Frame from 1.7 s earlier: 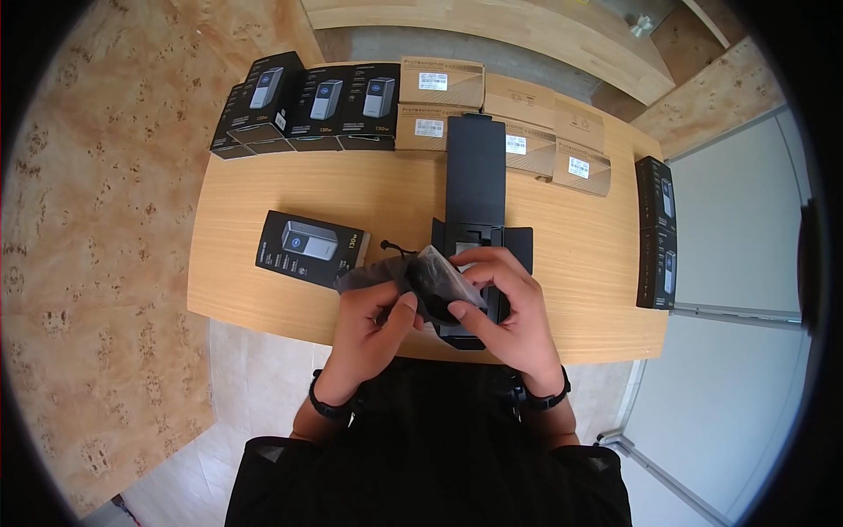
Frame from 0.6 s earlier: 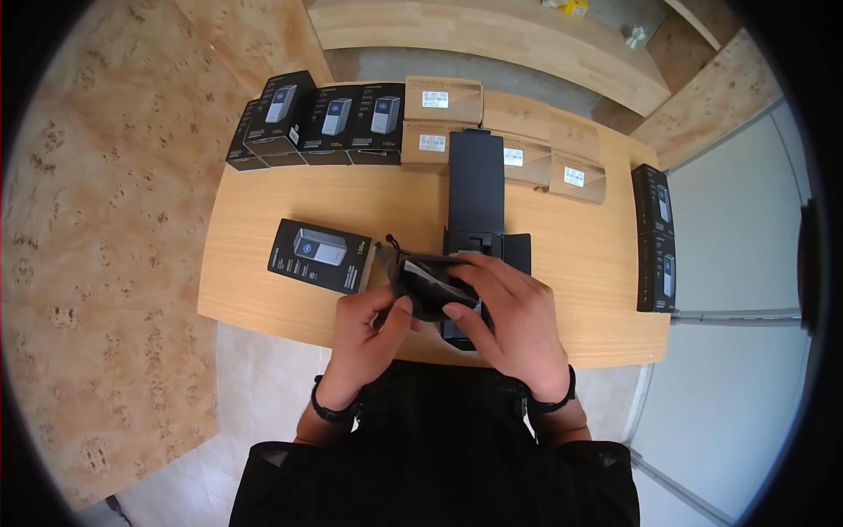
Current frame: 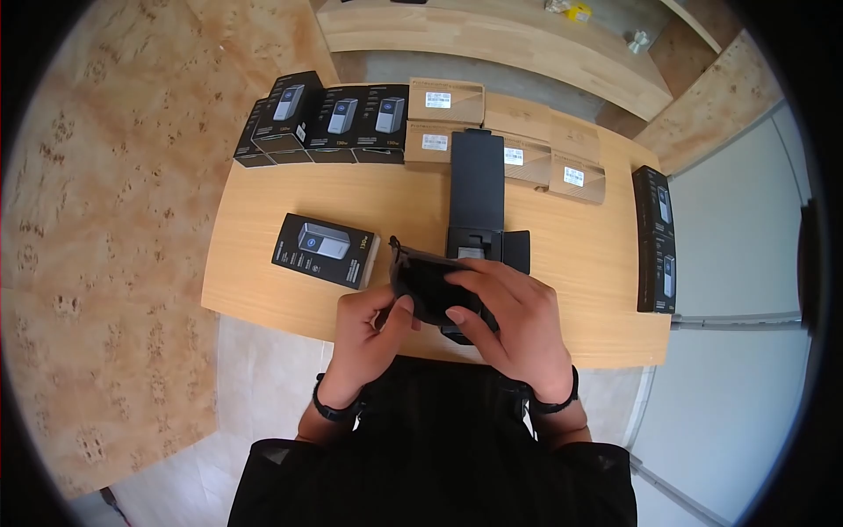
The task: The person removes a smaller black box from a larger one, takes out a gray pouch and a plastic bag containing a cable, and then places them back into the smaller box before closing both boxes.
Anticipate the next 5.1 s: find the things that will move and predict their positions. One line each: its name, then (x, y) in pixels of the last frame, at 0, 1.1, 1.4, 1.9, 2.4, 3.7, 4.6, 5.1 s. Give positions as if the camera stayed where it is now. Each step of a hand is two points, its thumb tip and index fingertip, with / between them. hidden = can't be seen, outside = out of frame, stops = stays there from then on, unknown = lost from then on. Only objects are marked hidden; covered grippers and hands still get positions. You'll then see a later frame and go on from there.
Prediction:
gray drawstring pouch: (432, 290) (447, 284) (451, 283) (441, 277) (442, 309) (472, 272) stops
left hand: (405, 300)/(411, 318) (392, 273)/(394, 264) (419, 291)/(418, 274) (408, 274)/(408, 243) (396, 286)/(417, 269) (450, 291)/(425, 257) (458, 291)/(437, 253) (445, 293)/(431, 257)
right hand: (448, 318)/(460, 281) (473, 274)/(444, 275) (472, 275)/(447, 271) (463, 282)/(453, 250) (466, 284)/(449, 264) (492, 278)/(506, 254) (480, 294)/(479, 278) (478, 283)/(483, 257)

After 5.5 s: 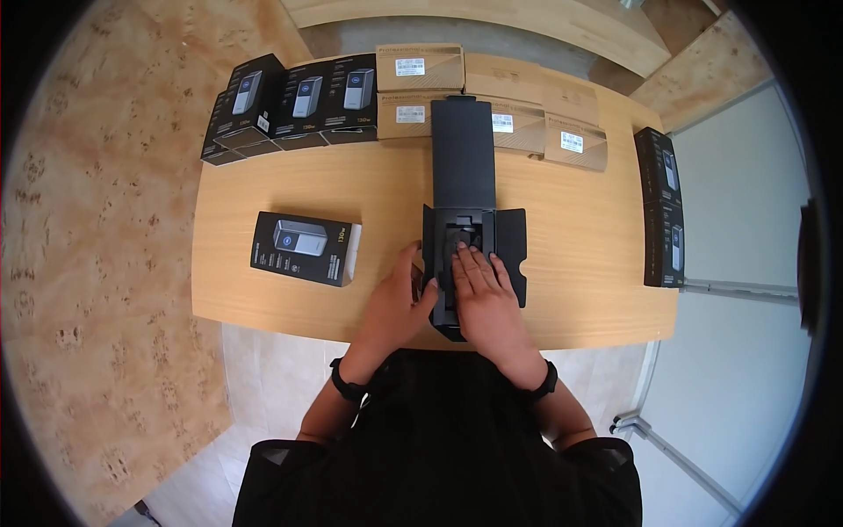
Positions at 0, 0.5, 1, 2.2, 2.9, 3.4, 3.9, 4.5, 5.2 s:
gray drawstring pouch: (460, 257) (470, 252) (473, 272) hidden hidden hidden hidden hidden hidden
black flip-lid inner box: (461, 266) (474, 267) (481, 274) (482, 274) (479, 272) (475, 275) stops
left hand: (434, 284)/(417, 244) (446, 286)/(452, 250) (451, 282)/(454, 252) (457, 347)/(458, 282) (461, 311)/(464, 283) (461, 311)/(465, 293) (456, 313)/(460, 284) (448, 310)/(431, 259) (426, 328)/(427, 275)
right hand: (464, 292)/(459, 257) (462, 297)/(461, 262) (521, 281)/(535, 248) (490, 259)/(480, 246) (485, 256)/(475, 236) (509, 245)/(527, 197) (514, 249)/(512, 213) (470, 331)/(467, 279) (467, 331)/(460, 292)

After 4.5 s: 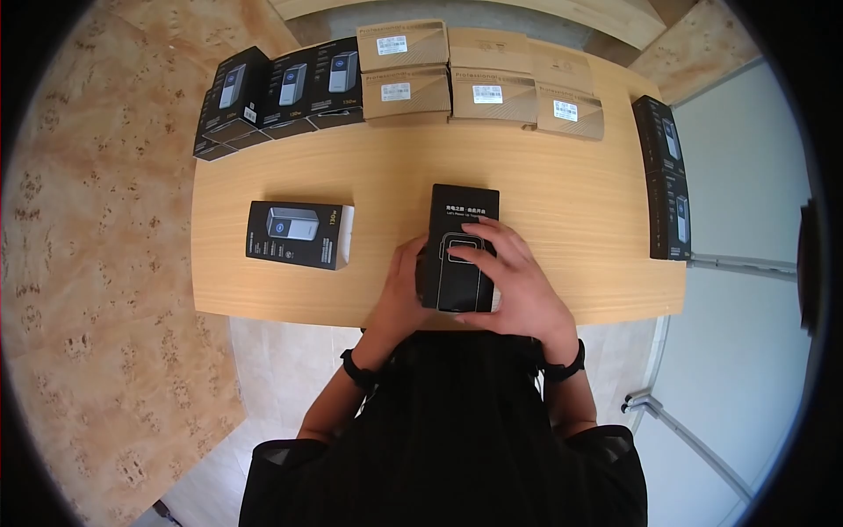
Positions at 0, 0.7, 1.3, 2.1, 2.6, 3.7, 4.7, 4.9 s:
black flip-lid inner box: (461, 249) (460, 249) (461, 247) (462, 245) (466, 245) (455, 264) (454, 280) (453, 280)
black printed charger box sleeve: (299, 233) (299, 233) (299, 233) (299, 233) (299, 233) (353, 233) (362, 239) (366, 239)
left hand: (445, 288)/(424, 236) (424, 308)/(421, 253) (437, 298)/(422, 250) (447, 316)/(448, 296) (375, 274)/(378, 262) (315, 228)/(298, 220) (321, 216)/(307, 203) (326, 216)/(312, 202)
right hand: (466, 308)/(459, 254) (465, 309)/(454, 268) (454, 293)/(454, 256) (455, 273)/(447, 249) (458, 245)/(476, 202) (448, 274)/(440, 235) (447, 286)/(436, 250) (447, 283)/(438, 250)

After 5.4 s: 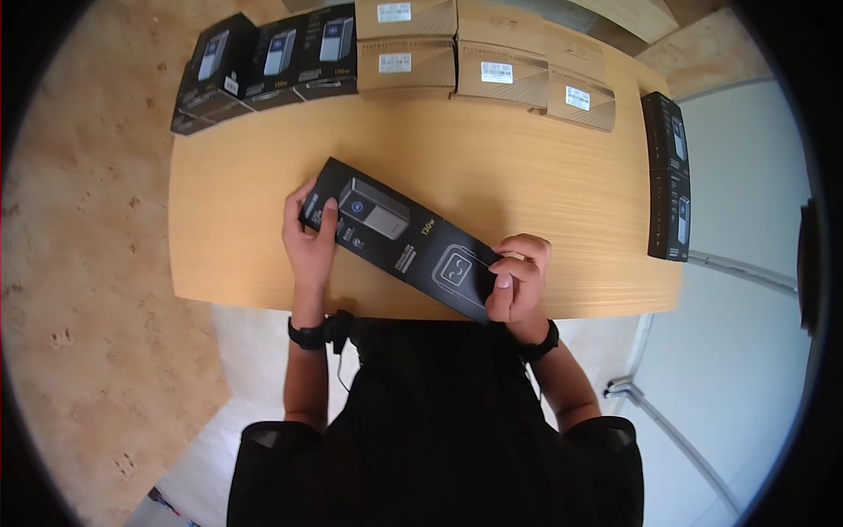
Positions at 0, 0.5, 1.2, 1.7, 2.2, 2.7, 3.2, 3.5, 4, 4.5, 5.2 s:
black flip-lid inner box: (454, 269) (421, 262) hidden hidden hidden hidden hidden hidden hidden hidden hidden
black printed charger box sleeve: (373, 220) (351, 221) (328, 238) (354, 227) (351, 228) (363, 218) (374, 227) (419, 248) (554, 267) (621, 274) (653, 171)
left hand: (331, 201)/(315, 182) (323, 206)/(307, 188) (322, 207)/(303, 189) (320, 206)/(304, 188) (322, 208)/(303, 188) (331, 216)/(311, 196) (327, 211)/(312, 196) (370, 223)/(358, 203) (502, 236)/(495, 207) (532, 253)/(530, 208) (455, 249)/(462, 240)
right hand: (498, 268)/(495, 263) (470, 253)/(475, 242) (374, 228)/(381, 219) (445, 264)/(451, 271) (429, 264)/(423, 272) (436, 272)/(435, 275) (393, 279)/(405, 207) (426, 281)/(460, 236) (556, 286)/(578, 260) (588, 311)/(614, 278) (624, 197)/(658, 177)

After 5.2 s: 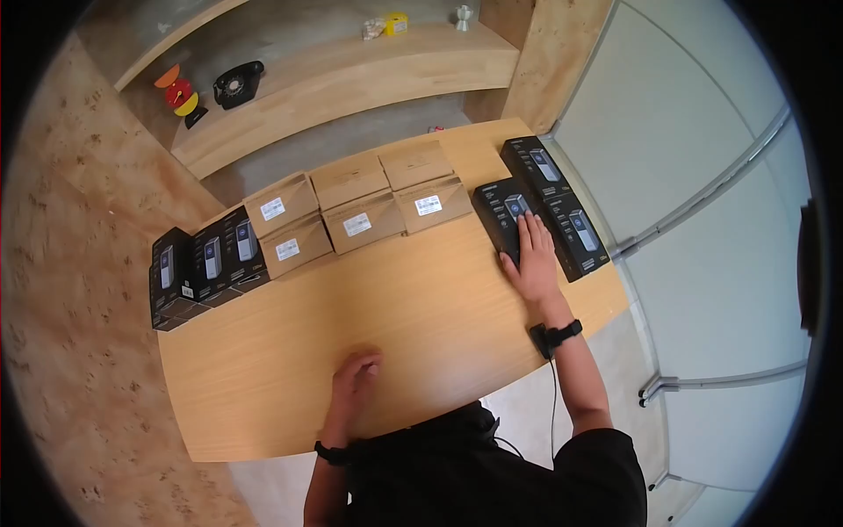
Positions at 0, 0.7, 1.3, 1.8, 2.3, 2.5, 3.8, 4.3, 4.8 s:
black printed charger box sleeve: (508, 219) (501, 179) stops
black printed charger box sleeve: (244, 246) (244, 246) (244, 246) (244, 246) (244, 246) (244, 246) (244, 250) (270, 339) (327, 340)
left hand: (374, 367)/(377, 358) (379, 366)/(384, 364) (380, 365)/(385, 363) (380, 366)/(384, 364) (380, 366)/(384, 365) (380, 365)/(384, 364) (267, 293)/(247, 258) (321, 372)/(281, 342) (382, 373)/(360, 336)
right hand: (504, 254)/(524, 218) (495, 209)/(513, 175) (496, 205)/(513, 173) unknown

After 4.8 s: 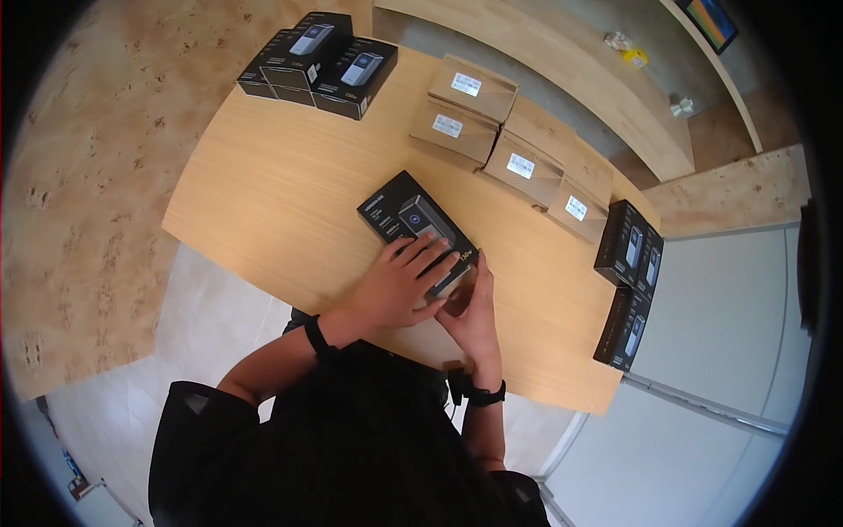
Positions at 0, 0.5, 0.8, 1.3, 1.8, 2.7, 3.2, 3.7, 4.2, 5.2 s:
black printed charger box sleeve: (418, 229) (422, 230) (422, 231) (418, 233) (379, 231) (309, 181) stops
black flip-lid inner box: hidden hidden hidden (460, 283) (452, 308) (462, 261) (469, 265) (462, 260) stops
left hand: (440, 298)/(456, 254) (415, 225)/(380, 163) (414, 228)/(383, 169) (413, 230)/(388, 175) (368, 222)/(349, 173) (424, 295)/(426, 254) (419, 299)/(423, 249) (434, 296)/(447, 244) (421, 285)/(429, 234) (410, 292)/(415, 237)
right hand: (434, 303)/(480, 254) (427, 296)/(480, 248) (426, 297)/(480, 250) (445, 311)/(494, 270) (455, 361)/(506, 328) (466, 300)/(474, 306) (482, 281)/(483, 271) (459, 295)/(485, 270) (446, 282)/(501, 256) (478, 291)/(509, 269)

